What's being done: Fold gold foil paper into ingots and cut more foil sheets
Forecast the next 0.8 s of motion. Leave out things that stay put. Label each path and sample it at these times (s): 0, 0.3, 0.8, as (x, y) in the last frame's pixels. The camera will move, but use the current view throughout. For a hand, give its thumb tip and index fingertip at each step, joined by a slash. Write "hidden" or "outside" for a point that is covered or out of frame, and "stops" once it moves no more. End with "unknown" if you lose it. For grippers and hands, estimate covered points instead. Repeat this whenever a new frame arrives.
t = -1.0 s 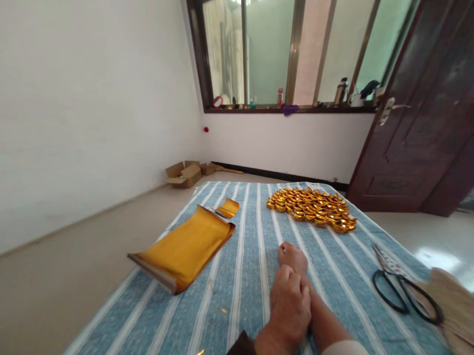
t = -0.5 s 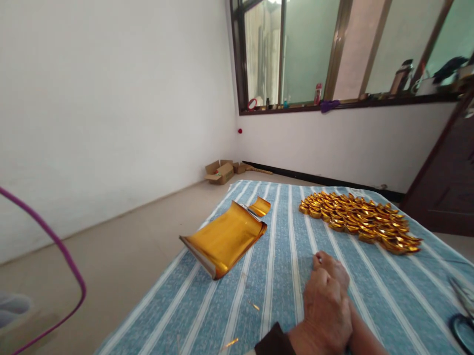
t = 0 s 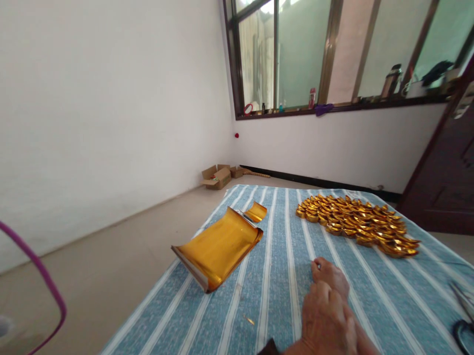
left hand: (349, 326)/(342, 300) (340, 315)/(338, 298) (341, 312)/(345, 301)

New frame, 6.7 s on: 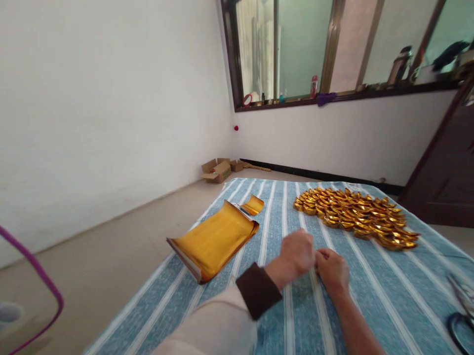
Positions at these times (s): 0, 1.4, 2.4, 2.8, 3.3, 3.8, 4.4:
small gold foil sheet: (253, 205) (308, 259) (307, 264) (313, 242) (308, 265) (305, 268) (301, 259)
left hand: (307, 249)/(306, 250) (283, 251)/(296, 253) (286, 252)/(284, 255) (287, 237)/(289, 238) (279, 266)/(286, 266) (285, 282)/(287, 278) (286, 275)/(290, 277)

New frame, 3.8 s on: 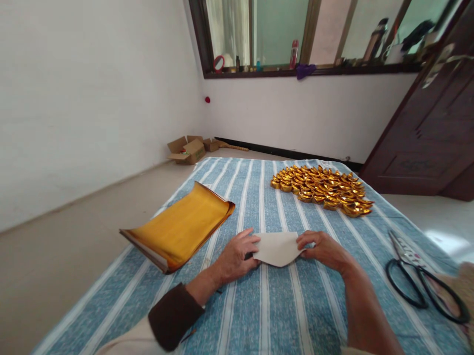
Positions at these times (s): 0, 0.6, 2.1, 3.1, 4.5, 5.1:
small gold foil sheet: (278, 248) (274, 239) (271, 237) (274, 238) (269, 236) (268, 237)
left hand: (259, 261)/(261, 257) (261, 254)/(264, 255) (261, 255)/(258, 227) (259, 249)/(262, 233) (282, 292)/(282, 255) unknown
right hand: (302, 254)/(297, 254) (294, 241)/(293, 247) (291, 237)/(292, 244) (291, 236)/(293, 243) (292, 236)/(293, 235) (290, 236)/(294, 234)

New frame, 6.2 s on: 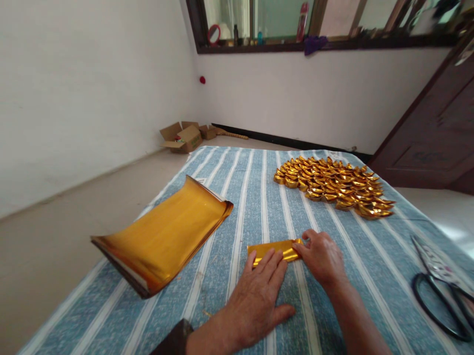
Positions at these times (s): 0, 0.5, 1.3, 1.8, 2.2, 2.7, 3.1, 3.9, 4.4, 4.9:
left hand: (291, 313)/(290, 264) (291, 312)/(288, 262) (295, 316)/(285, 261) (295, 316)/(285, 262) (296, 313)/(287, 266) (294, 309)/(286, 266) (290, 309)/(285, 266) (269, 306)/(271, 267) (246, 301)/(250, 273) (247, 291)/(253, 276)
right hand: (298, 242)/(302, 241) (298, 241)/(300, 248) (285, 254)/(287, 257) (292, 253)/(287, 248) (297, 253)/(292, 248) (305, 252)/(302, 248) (316, 246)/(309, 242) (286, 252)/(282, 252) stops

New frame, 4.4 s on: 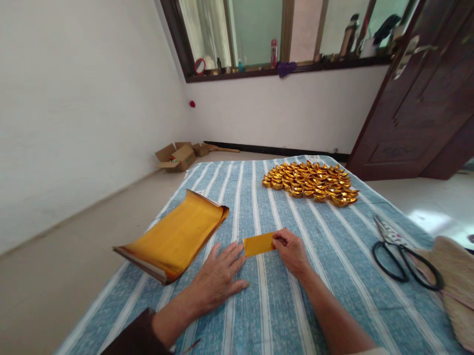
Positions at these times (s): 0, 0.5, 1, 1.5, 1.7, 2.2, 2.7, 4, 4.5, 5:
small gold foil sheet: (265, 243) (268, 241) (278, 243) (281, 241) (281, 240) (281, 239) stops
left hand: (245, 282)/(247, 262) (246, 274)/(250, 263) (262, 265)/(272, 261) (265, 263)/(271, 260) (267, 263)/(270, 258) (268, 260)/(270, 258) (265, 252)/(269, 255) (262, 251)/(264, 254) stops
right hand: (275, 240)/(271, 241) (275, 238)/(272, 240) (284, 236)/(284, 242) (280, 248)/(279, 250) (276, 264)/(273, 260) (272, 257)/(276, 262) (277, 252)/(278, 261) (278, 248)/(278, 256) (279, 245)/(281, 255) (281, 245)/(283, 255)

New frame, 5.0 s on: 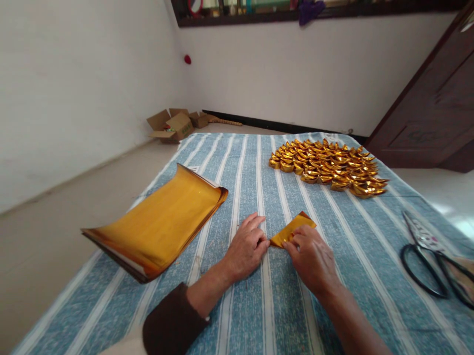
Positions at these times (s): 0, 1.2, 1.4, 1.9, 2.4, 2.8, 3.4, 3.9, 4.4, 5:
left hand: (266, 242)/(265, 248) (266, 239)/(271, 237) (279, 249)/(285, 244) (277, 253)/(282, 246) (275, 253)/(283, 246) (273, 252)/(282, 245) (273, 253)/(282, 245) (273, 253)/(283, 245) (272, 253)/(282, 247) (272, 253)/(280, 247)
right hand: (288, 239)/(289, 250) (286, 239)/(289, 249) (285, 240)/(289, 248) (286, 239)/(289, 247) (285, 239)/(289, 248) (285, 239)/(289, 247) (285, 238)/(289, 247) (287, 239)/(283, 243) (290, 253)/(283, 248) (298, 257)/(292, 255)

